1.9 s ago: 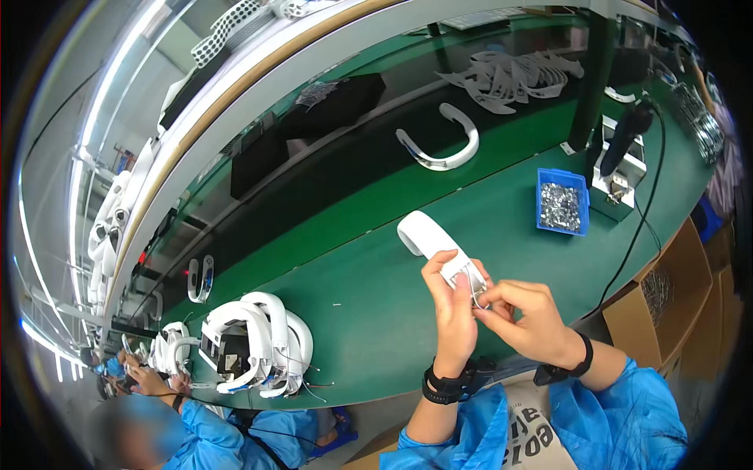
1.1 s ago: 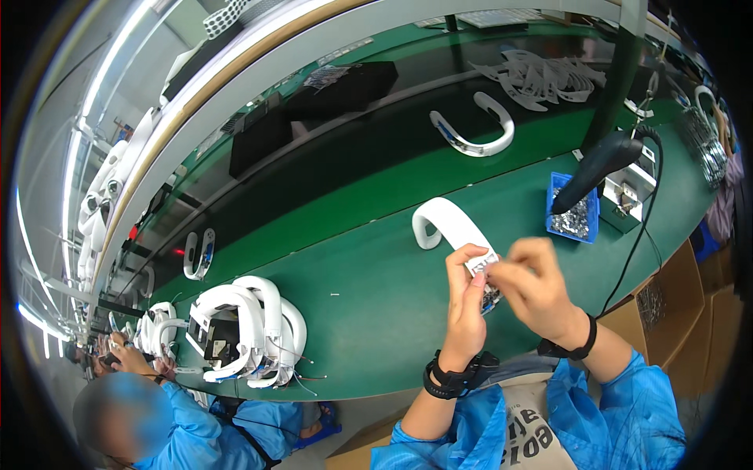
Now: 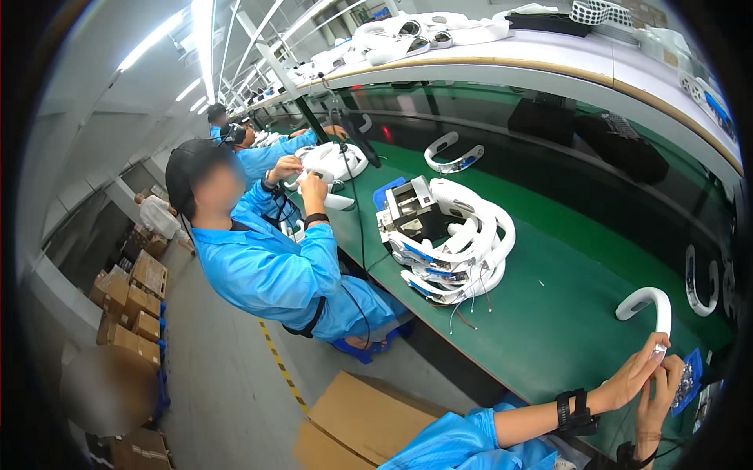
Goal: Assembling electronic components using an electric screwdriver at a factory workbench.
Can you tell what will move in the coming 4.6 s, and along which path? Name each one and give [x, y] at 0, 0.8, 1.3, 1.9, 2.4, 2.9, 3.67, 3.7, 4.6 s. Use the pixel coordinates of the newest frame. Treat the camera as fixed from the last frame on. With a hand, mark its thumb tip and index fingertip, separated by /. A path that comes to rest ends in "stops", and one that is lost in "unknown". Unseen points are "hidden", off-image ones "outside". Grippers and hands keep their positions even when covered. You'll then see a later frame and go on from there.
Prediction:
white U-shaped neck fan housing: [655, 302] [661, 315] [629, 282] [663, 227] stops
left hand: [658, 352]/[665, 345] [654, 340]/[654, 316] [621, 297]/[635, 283] [617, 287]/[620, 275] [631, 311]/[628, 307] stops
right hand: [649, 379]/[654, 370] [676, 362]/[681, 343] [656, 286]/[653, 284] [643, 291]/[639, 286] [634, 310]/[628, 305] [630, 310]/[625, 307] stops

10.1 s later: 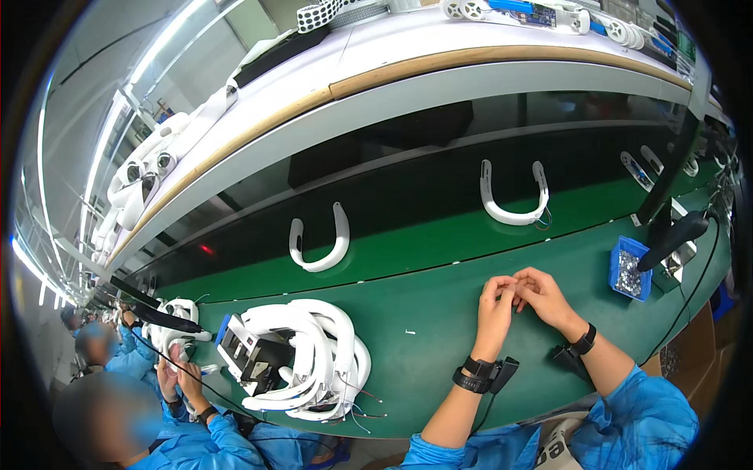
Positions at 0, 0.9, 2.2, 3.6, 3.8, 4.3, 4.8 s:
white U-shaped neck fan housing: [513, 217] [530, 189] [531, 288] [550, 281] stops
left hand: [510, 284]/[515, 281] [502, 263]/[497, 256] [557, 307]/[559, 292] [591, 316]/[579, 283] [591, 315]/[578, 283] [580, 314]/[575, 278] [573, 312]/[564, 277]
right hand: [516, 287]/[512, 282] [564, 224]/[559, 213] [584, 354]/[586, 345] [627, 271]/[627, 264] [632, 277]/[632, 270] [615, 310]/[619, 304] [595, 323]/[596, 311]

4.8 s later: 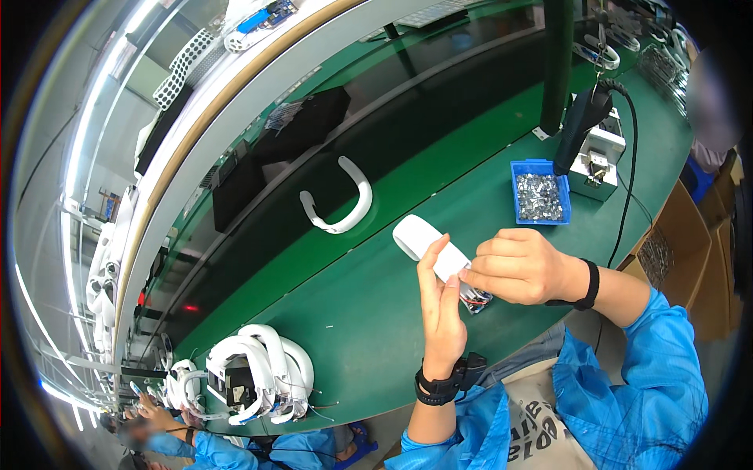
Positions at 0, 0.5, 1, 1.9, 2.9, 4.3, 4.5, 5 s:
white U-shaped neck fan housing: [426, 241] [434, 251] [425, 248] [480, 214] [488, 253] [477, 211] stops
dark corded electric screwdriver: [581, 126] [581, 126] [645, 119] [653, 128] [575, 140] [618, 124] [636, 131] [620, 150]
left hand: [452, 275]/[436, 239] [455, 282]/[445, 248] [446, 285]/[436, 257] [491, 248]/[488, 219] [489, 247]/[493, 237] [505, 252]/[483, 224] [515, 254]/[489, 225] [518, 255]/[493, 222]
right hand: [484, 281]/[474, 270] [591, 197]/[622, 152] [633, 114]/[614, 100] [684, 135]/[616, 128] [618, 133]/[492, 190] [641, 118]/[596, 125] [671, 130]/[616, 124] [675, 159]/[573, 165]

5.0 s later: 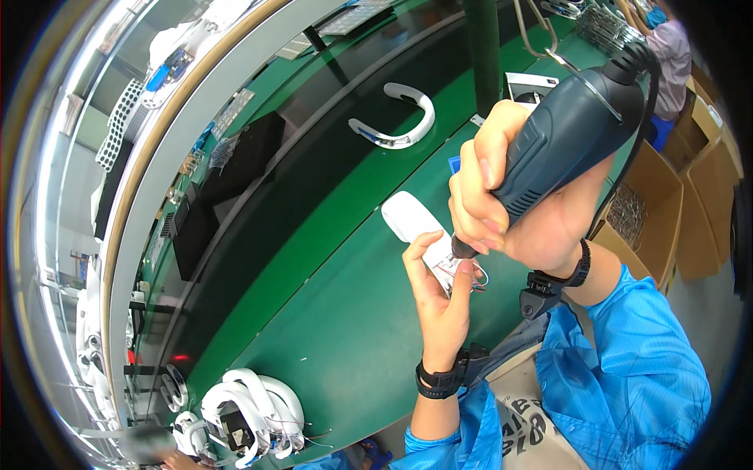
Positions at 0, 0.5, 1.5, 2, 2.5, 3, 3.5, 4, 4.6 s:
white U-shaped neck fan housing: [415, 223] [405, 225] [353, 282] [332, 297] [346, 280] [338, 282] [337, 277] [336, 279] [321, 284]
dark corded electric screwdriver: [555, 147] [526, 160] [568, 144] [510, 124] stops
left hand: [468, 262]/[434, 232] [469, 264]/[437, 237] [373, 308]/[375, 271] [362, 315]/[352, 279] [405, 292]/[370, 267] [390, 300]/[368, 269] [389, 299]/[370, 265] [385, 299]/[372, 265] [332, 297]/[345, 282]
right hand: [637, 134]/[498, 171] [600, 146]/[446, 204] [632, 133]/[537, 115] [426, 330]/[420, 293] [427, 325]/[429, 318] [419, 307]/[406, 302] [415, 297]/[408, 290] [423, 308]/[414, 300] [452, 290]/[444, 277]

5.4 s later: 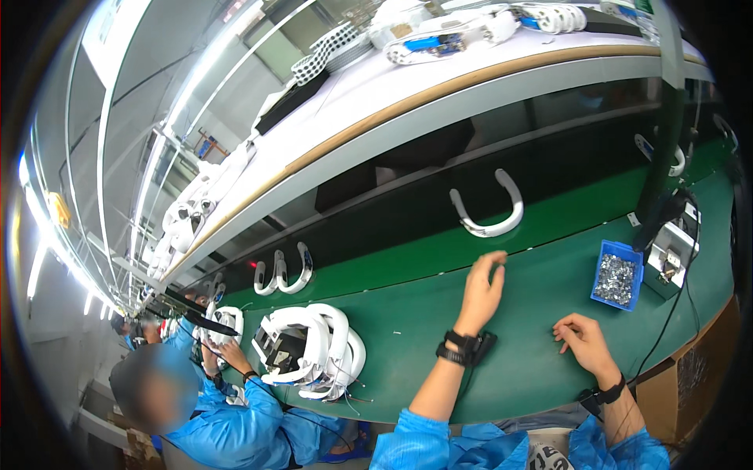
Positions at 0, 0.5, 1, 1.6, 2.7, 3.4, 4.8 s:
white U-shaped neck fan housing: [294, 287] [294, 287] [294, 287] [294, 287] [294, 287] [379, 249] [550, 280]
left hand: [502, 268]/[503, 255] [505, 303]/[512, 297] [506, 304]/[513, 298] [510, 304]/[517, 300] [488, 297]/[493, 298] [378, 265]/[374, 251] [517, 311]/[527, 297]
right hand: [562, 330]/[557, 331] [615, 286]/[615, 277] [617, 278]/[623, 280] [570, 297]/[569, 303] [526, 295]/[526, 302] [515, 310]/[518, 314] [540, 320]/[548, 320]

